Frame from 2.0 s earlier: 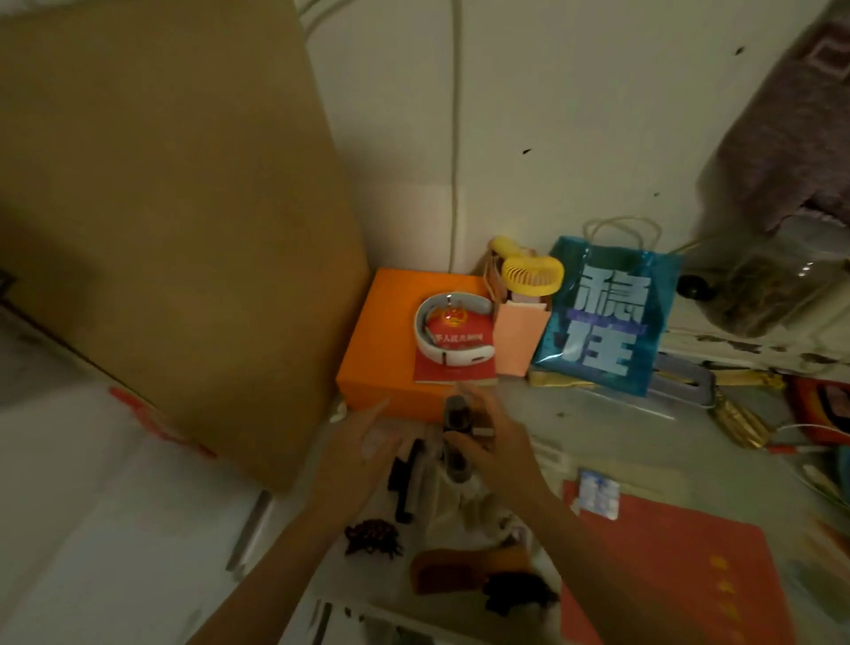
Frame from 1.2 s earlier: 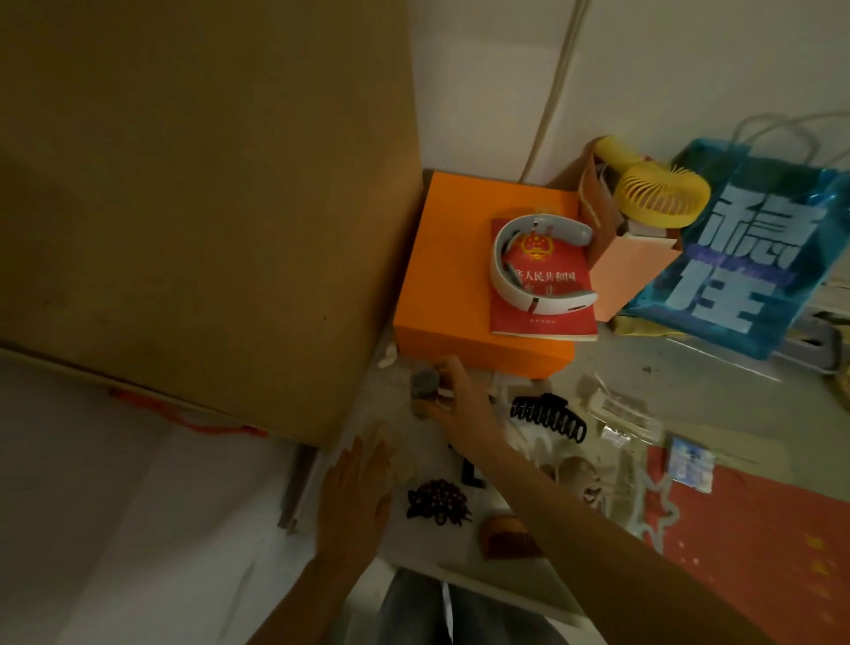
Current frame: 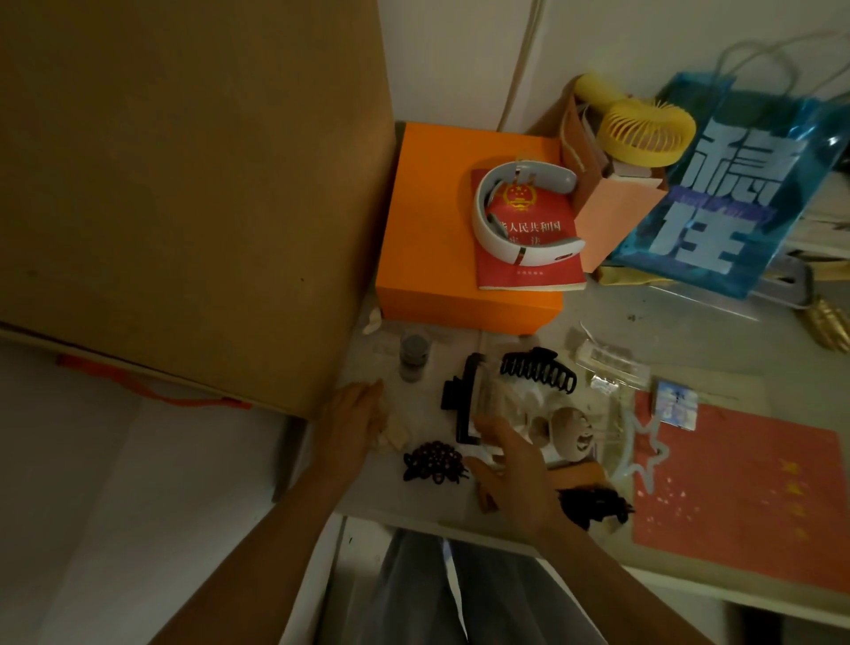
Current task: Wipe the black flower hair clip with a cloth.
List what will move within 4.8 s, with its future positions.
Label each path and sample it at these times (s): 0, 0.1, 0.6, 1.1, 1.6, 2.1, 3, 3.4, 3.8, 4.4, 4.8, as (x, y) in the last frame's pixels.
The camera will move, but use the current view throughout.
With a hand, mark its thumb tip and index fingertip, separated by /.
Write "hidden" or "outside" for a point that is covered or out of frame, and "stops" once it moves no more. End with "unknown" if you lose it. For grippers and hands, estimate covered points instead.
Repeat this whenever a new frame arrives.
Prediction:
beige cloth: (390, 426) (388, 427) (417, 403) (514, 399) (522, 427) (531, 457) (539, 471) (550, 445) (679, 305) hidden hidden
black flower hair clip: (434, 463) (434, 463) (434, 463) (434, 463) (434, 463) (434, 462) (435, 467) (458, 412) (563, 292) outside hidden
left hand: (372, 416)/(375, 381) (375, 421)/(375, 400) (407, 407)/(393, 409) (503, 405)/(489, 381) (482, 429)/(466, 394) (437, 485)/(419, 435) (451, 496)/(434, 443) (478, 446)/(451, 388) (600, 352)/(567, 249) unknown
right hand: (466, 451)/(472, 415) (468, 450)/(476, 416) (466, 440)/(476, 414) (533, 381)/(523, 394) (529, 415)/(530, 420) (548, 444)/(543, 447) (552, 459)/(548, 460) (563, 436)/(556, 438) (697, 289)/(694, 295) unknown

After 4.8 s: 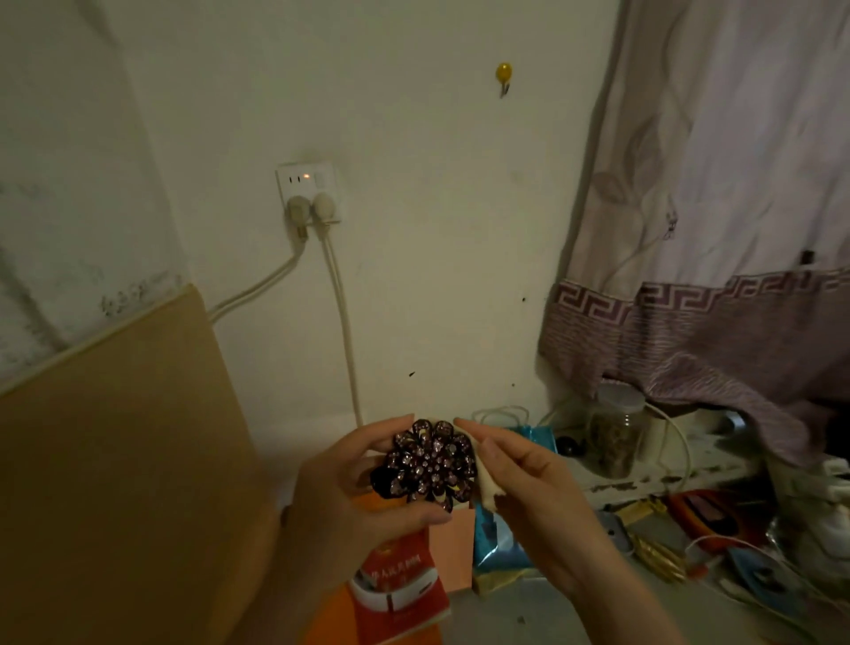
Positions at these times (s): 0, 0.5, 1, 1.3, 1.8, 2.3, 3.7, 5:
beige cloth: (485, 476) (504, 432) (514, 405) (534, 355) (449, 342) (512, 346) (493, 410) (504, 403)
black flower hair clip: (429, 464) (455, 416) (471, 389) (465, 374) (436, 353) (460, 392) (460, 386) (469, 427)
left hand: (455, 539)/(421, 421) (466, 482)/(436, 376) (427, 402)/(431, 364) (417, 384)/(420, 346) (432, 356)/(435, 320) (434, 382)/(443, 346) (434, 401)/(447, 378) (478, 433)/(463, 382)
right hand: (476, 443)/(449, 422) (487, 400)/(463, 388) (496, 379)/(476, 359) (555, 349)/(529, 329) (451, 362)/(447, 307) (521, 340)/(510, 306) (493, 399)/(477, 371) (490, 400)/(486, 383)

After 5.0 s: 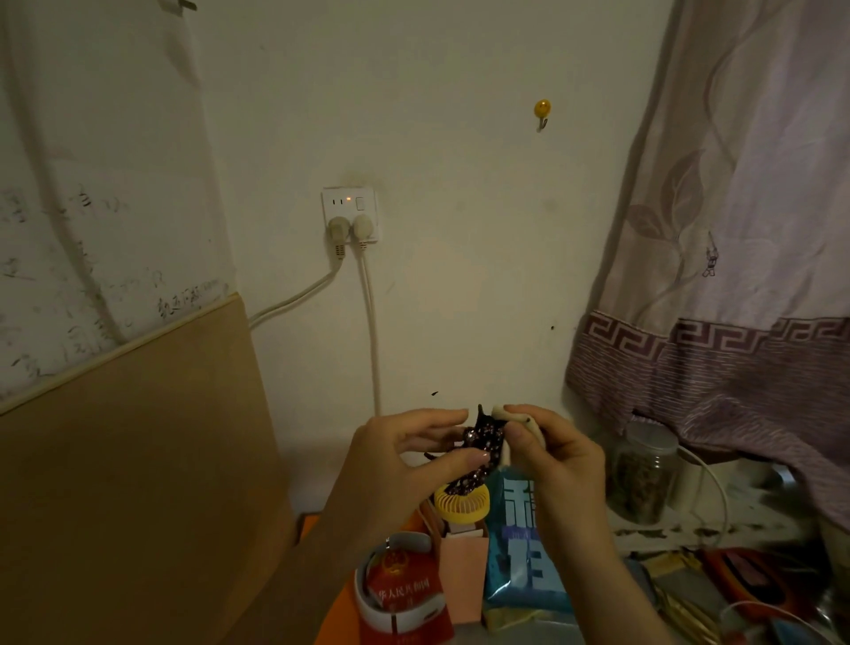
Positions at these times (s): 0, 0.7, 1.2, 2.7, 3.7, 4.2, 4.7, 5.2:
beige cloth: (518, 431) (508, 462) (526, 431) (521, 466) (468, 470) (490, 499) (496, 462) (528, 461)
black flower hair clip: (475, 451) (479, 457) (479, 472) (475, 482) (457, 488) (465, 478) (503, 517) (488, 513)
left hand: (486, 458)/(476, 406) (474, 485)/(472, 449) (459, 488)/(466, 449) (476, 486)/(456, 431) (448, 481)/(453, 455) (443, 476)/(450, 450) (477, 506)/(494, 479) (460, 502)/(470, 469)
right hand: (504, 427)/(500, 410) (510, 445)/(492, 427) (535, 417)/(509, 402) (508, 448)/(511, 442) (475, 489)/(464, 446) (503, 508)/(483, 468) (505, 463)/(485, 449) (528, 450)/(514, 445)

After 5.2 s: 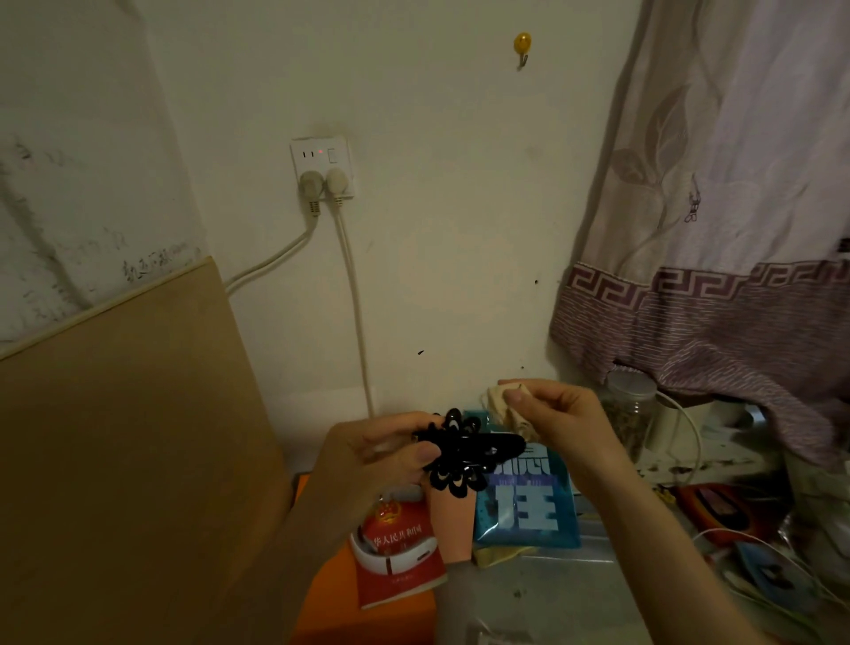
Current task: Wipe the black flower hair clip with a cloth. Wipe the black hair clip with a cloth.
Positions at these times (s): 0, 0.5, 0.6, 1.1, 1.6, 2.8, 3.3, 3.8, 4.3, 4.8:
beige cloth: (507, 406) (500, 419) (500, 419) (504, 403) (438, 469) outside outside outside outside outside
black flower hair clip: (465, 452) (447, 435) (447, 437) (442, 437) (429, 417) (683, 622) (731, 639) outside outside outside
left hand: (437, 443)/(447, 412) (430, 440)/(431, 405) (430, 446)/(430, 408) (419, 445)/(420, 414) (405, 425)/(404, 402) (671, 605)/(664, 593) unknown
right hand: (508, 395)/(494, 392) (483, 417)/(480, 398) (484, 412)/(480, 401) (504, 390)/(501, 366) (435, 475)/(424, 438) (736, 618)/(710, 621) outside outside outside outside

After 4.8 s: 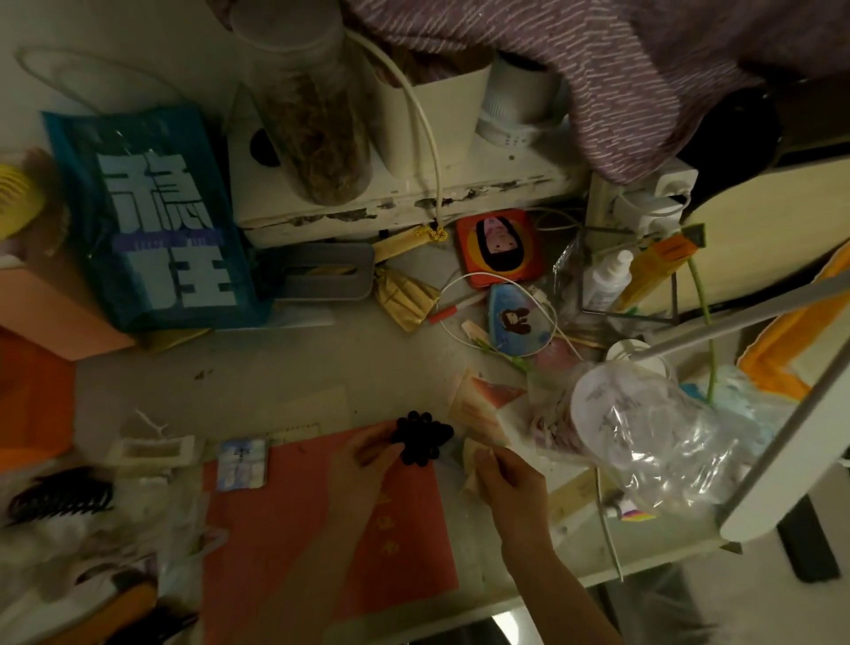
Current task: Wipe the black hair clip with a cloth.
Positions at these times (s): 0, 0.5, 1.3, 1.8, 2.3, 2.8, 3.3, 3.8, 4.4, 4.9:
beige cloth: (474, 464) (362, 508) outside outside outside outside outside outside hidden hidden
left hand: (396, 446)/(394, 427) (269, 493)/(258, 471) outside outside outside outside outside unknown
right hand: (479, 452)/(474, 475) (360, 480)/(356, 516) outside outside outside outside outside outside unknown

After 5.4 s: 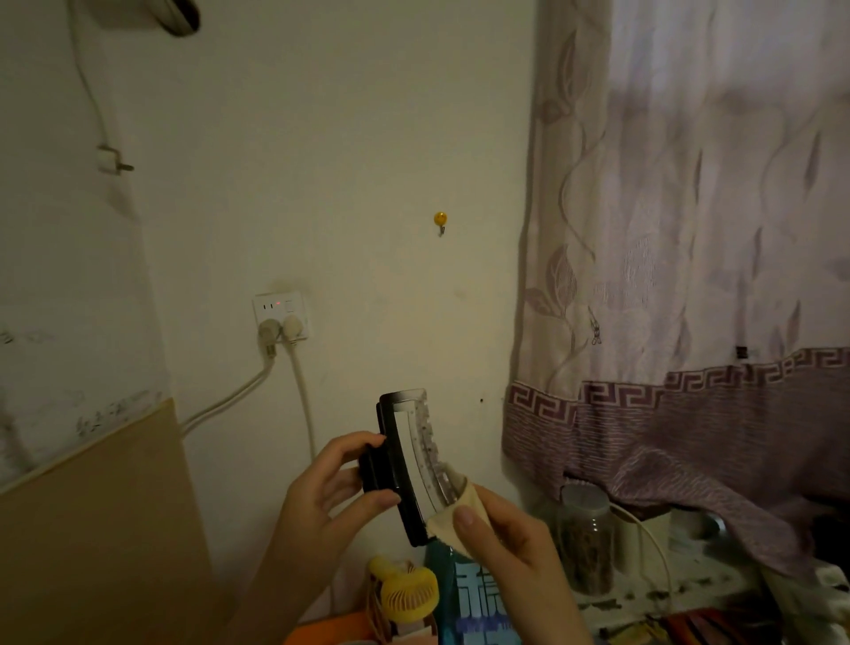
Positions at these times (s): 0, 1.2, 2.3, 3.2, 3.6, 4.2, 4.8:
beige cloth: (458, 519) (446, 516) (493, 459) (498, 484) (519, 479) (512, 502) (510, 509)
black and clear rectangular hair clip: (405, 465) (390, 461) (447, 530) (434, 492) (424, 502) (432, 520) (430, 526)
left hand: (393, 501)/(387, 447) (375, 509)/(363, 447) (434, 548)/(435, 479) (418, 553)/(407, 491) (389, 534)/(390, 497) (396, 555)/(402, 515) (390, 549)/(398, 509)
right hand: (458, 520)/(441, 478) (447, 506)/(428, 463) (489, 461)/(469, 427) (490, 477)/(485, 455) (513, 473)/(508, 444) (503, 496)/(491, 478) (504, 502)/(490, 481)

